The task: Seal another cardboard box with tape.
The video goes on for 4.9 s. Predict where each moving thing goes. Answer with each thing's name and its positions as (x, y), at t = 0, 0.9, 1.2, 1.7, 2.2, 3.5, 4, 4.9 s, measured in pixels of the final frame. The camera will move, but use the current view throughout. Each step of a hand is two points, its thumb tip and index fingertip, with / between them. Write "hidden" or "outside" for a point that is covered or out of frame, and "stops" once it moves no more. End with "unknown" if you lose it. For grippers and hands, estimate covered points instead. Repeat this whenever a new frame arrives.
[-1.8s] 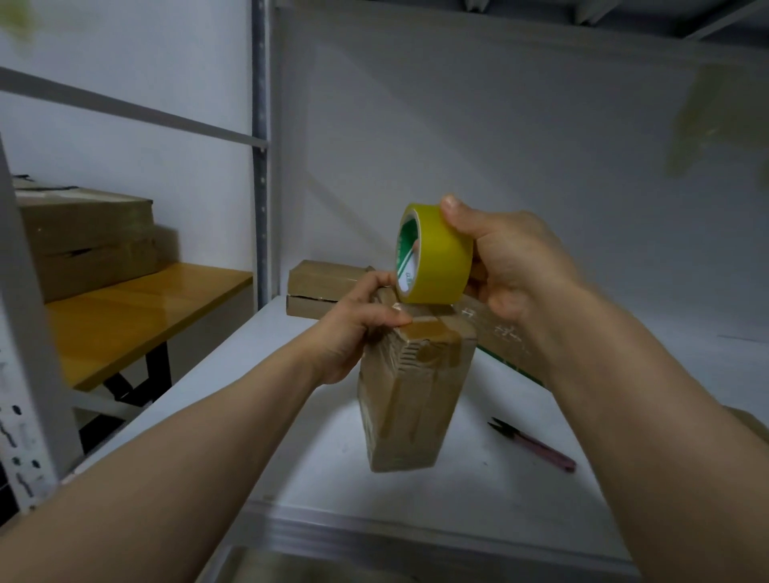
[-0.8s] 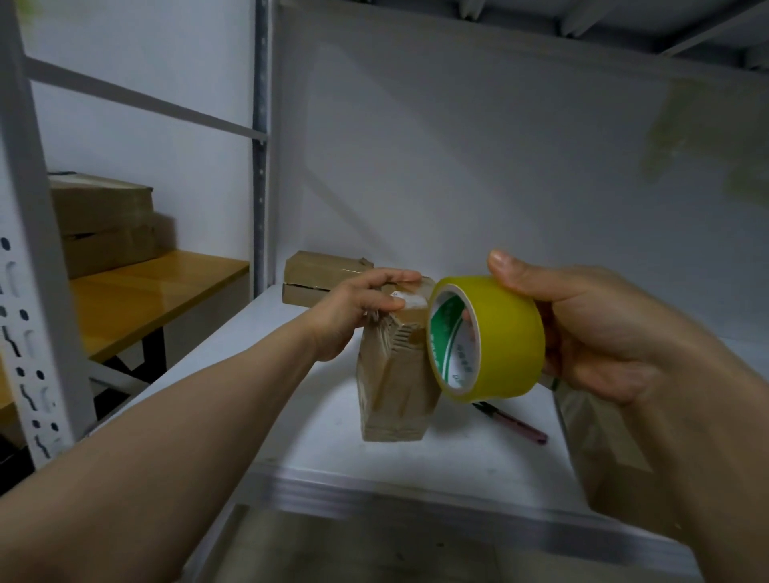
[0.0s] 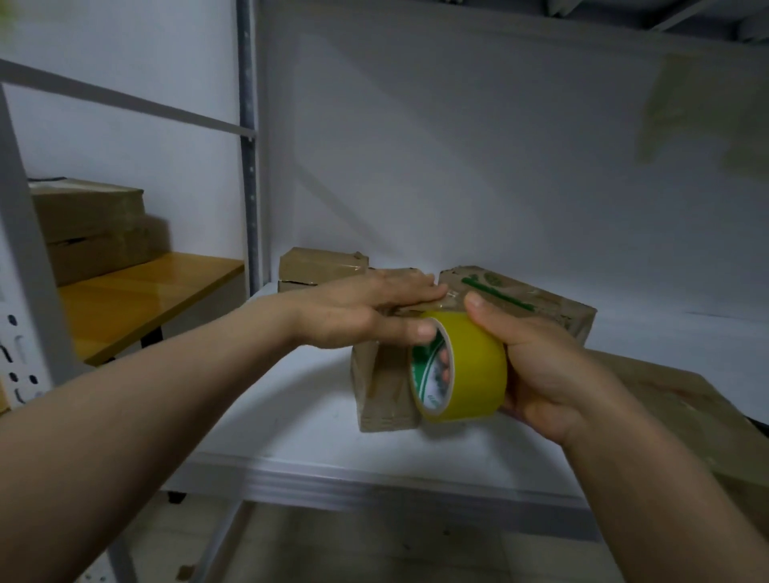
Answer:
small cardboard box with white label: (387, 363) (415, 343) (441, 346) (408, 371) (410, 371) (421, 385) (416, 383) (417, 377)
yellow tape roll: (458, 365) (480, 310) (480, 235) (411, 267) (412, 271) (433, 298) (476, 329) (480, 446)
left hand: (433, 337)/(449, 288) (390, 322)/(464, 265) (390, 309)/(435, 281) (390, 321)/(407, 260) (389, 321)/(400, 285) (413, 310)/(421, 309) (410, 310)/(429, 301) (431, 314)/(446, 303)
right hand: (456, 296)/(444, 319) (506, 274)/(468, 276) (493, 200)/(461, 218) (406, 255)/(400, 263) (402, 236)/(407, 259) (433, 247)/(420, 279) (465, 266)/(457, 280) (476, 387)/(466, 391)

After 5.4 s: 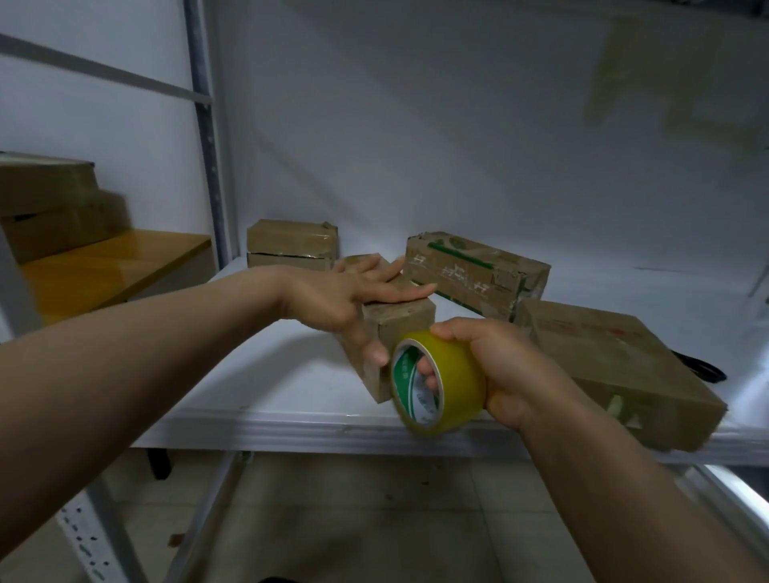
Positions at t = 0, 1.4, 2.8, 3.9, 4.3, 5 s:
small cardboard box with white label: (387, 331) (376, 310) (360, 300) (391, 256) stops
yellow tape roll: (437, 382) (380, 217) (421, 317) (387, 316) (409, 346) (396, 346)
left hand: (392, 360)/(434, 285) (397, 299)/(373, 215) (399, 282)/(401, 234) (401, 249)/(384, 276) (389, 293)/(389, 303) (405, 290)/(404, 285)
right hand: (430, 328)/(420, 346) (376, 162)/(379, 182) (417, 269)/(413, 280) (391, 255)/(400, 264) (391, 263)/(391, 252) (417, 239)/(410, 224)

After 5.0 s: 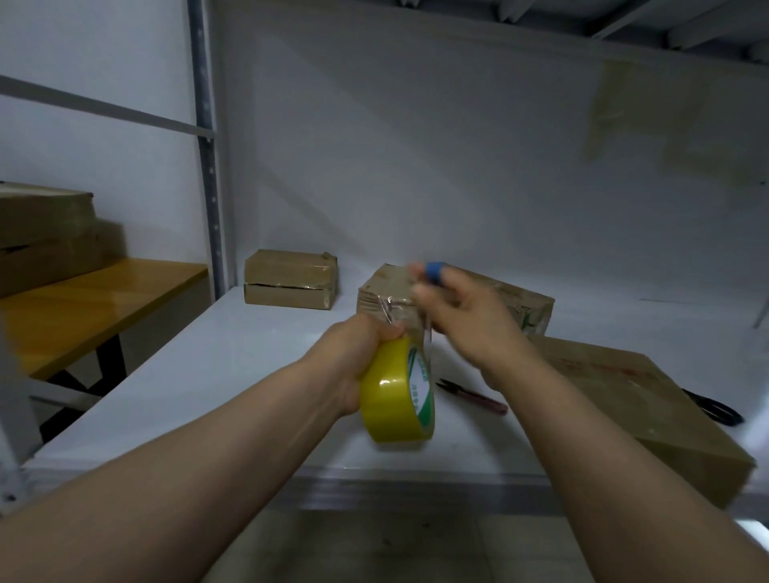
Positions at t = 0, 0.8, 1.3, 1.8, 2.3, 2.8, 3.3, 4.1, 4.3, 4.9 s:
small cardboard box with white label: (394, 313) (418, 318) (418, 318) (418, 318) (418, 318) (418, 318) (433, 347) (407, 347) (410, 354) (378, 306)
yellow tape roll: (398, 391) (387, 383) (385, 382) (375, 377) (381, 377) (379, 381) (377, 380) (343, 381) (354, 377) (343, 361)
pink-handled snips: (473, 397) (444, 323) (425, 332) (432, 343) (426, 329) (419, 331) (414, 265) (435, 277) (423, 312) (432, 287)
left hand: (407, 332)/(406, 325) (405, 333)/(406, 329) (407, 330)/(410, 333) (407, 332)/(406, 340) (414, 333)/(416, 339) (416, 339)/(418, 340) (408, 337)/(411, 342) (370, 334)/(381, 330) (383, 327)/(392, 330) (368, 305)/(380, 308)
right hand: (421, 278)/(413, 262) (456, 312)/(454, 353) (436, 315)/(439, 356) (441, 328)/(449, 374) (431, 323)/(434, 361) (422, 325)/(424, 358) (394, 279)/(416, 275) (407, 286)/(428, 275) (403, 311)/(425, 286) (426, 301)/(403, 274)

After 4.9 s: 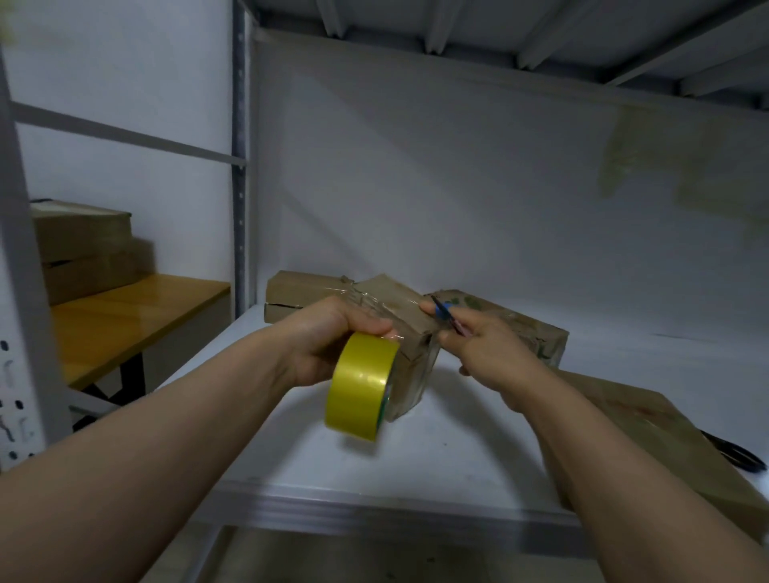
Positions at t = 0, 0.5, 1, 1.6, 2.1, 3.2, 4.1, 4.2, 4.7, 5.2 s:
small cardboard box with white label: (402, 337) (382, 342) (382, 342) (382, 342) (382, 342) (364, 357) (353, 370) (352, 376) (350, 378) (354, 339)
yellow tape roll: (363, 386) (361, 419) (425, 448) (452, 447) (425, 403) (500, 448) stops
pink-handled snips: (452, 319) (475, 343) (471, 425) (501, 433) (469, 430) hidden hidden hidden hidden hidden
left hand: (389, 333)/(401, 337) (387, 365)/(390, 364) (416, 369)/(427, 390) (510, 460)/(438, 362) (467, 437)/(413, 349) (349, 244)/(354, 285) (428, 281)/(374, 277) (440, 306)/(386, 282) (383, 373)/(368, 317) (363, 305)/(351, 300)
right hand: (444, 331)/(422, 303) (470, 354)/(470, 343) (417, 394)/(421, 394) (439, 389)/(451, 391) (444, 402)/(447, 401) (356, 335)/(407, 269) (326, 370)/(393, 320) (324, 366)/(395, 317) (328, 421)/(387, 375) (355, 368)/(404, 309)

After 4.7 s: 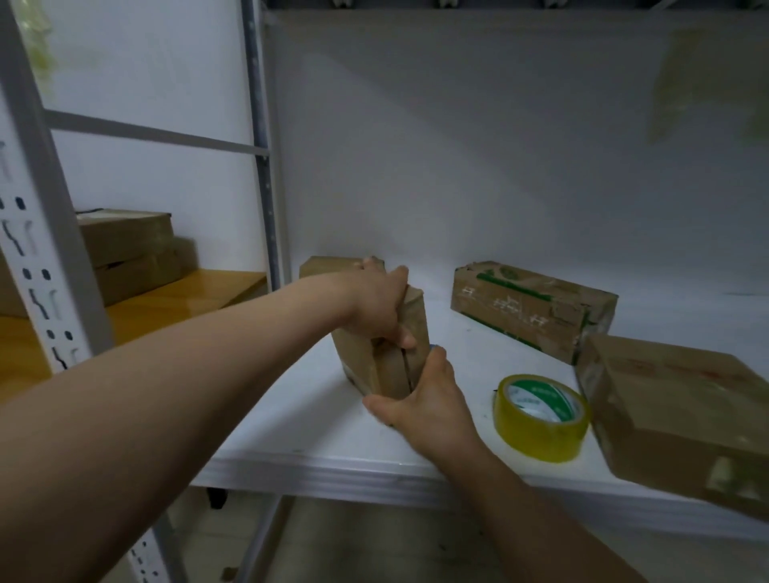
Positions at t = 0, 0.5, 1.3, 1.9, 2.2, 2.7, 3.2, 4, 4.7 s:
small cardboard box with white label: (382, 352) (381, 310) (386, 371) (386, 385) (372, 362) (385, 359) (385, 362) (378, 333) (371, 399)
left hand: (415, 346)/(397, 292) (388, 276)/(376, 274) (442, 263)/(394, 275) (486, 306)/(441, 290) (451, 318)/(409, 300) (419, 256)/(385, 298) (439, 259)/(402, 266) (437, 266)/(407, 232) (422, 283)/(393, 277)
right hand: (364, 396)/(420, 349) (384, 339)/(431, 278) (372, 382)/(435, 299) (374, 419)/(428, 357) (379, 392)/(427, 335) (365, 352)/(438, 277) (352, 416)/(415, 345) (367, 358)/(429, 302) (355, 428)/(413, 323)

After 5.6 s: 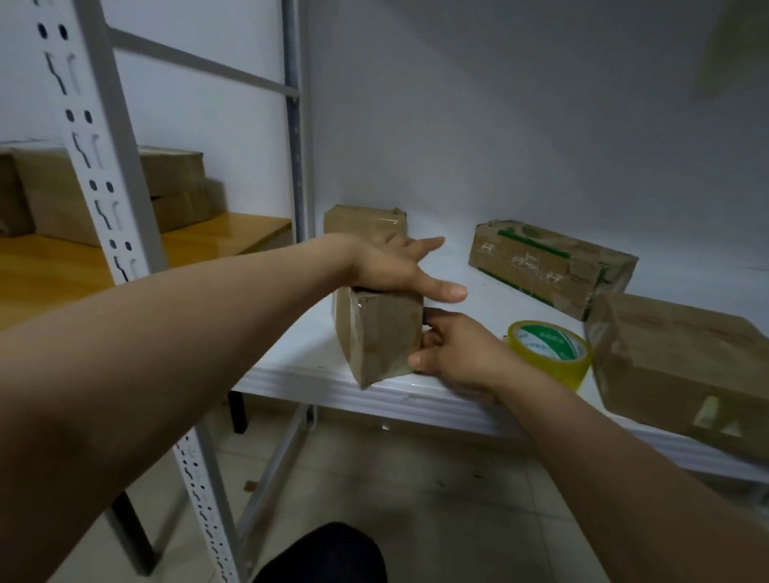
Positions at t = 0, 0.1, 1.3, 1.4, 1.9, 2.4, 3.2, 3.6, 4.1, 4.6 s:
small cardboard box with white label: (379, 327) (377, 329) (416, 261) (423, 262) (431, 254) (413, 281) (395, 270) (408, 264) (347, 252) (315, 252)
left hand: (466, 296)/(442, 238) (462, 314)/(438, 240) (469, 194)/(423, 211) (475, 196)/(430, 206) (426, 219)/(402, 201) (391, 252)/(384, 265) (391, 226)/(361, 246) (401, 278)/(380, 243) (353, 245)/(354, 233) (373, 260)/(372, 241)
right hand: (407, 360)/(400, 320) (407, 355)/(398, 328) (467, 252)/(437, 288) (453, 245)/(420, 284) (441, 224)/(475, 231) (410, 257)/(436, 256) (409, 246)/(413, 254) (417, 246)/(442, 245) (377, 249)/(378, 247) (403, 269)/(391, 257)

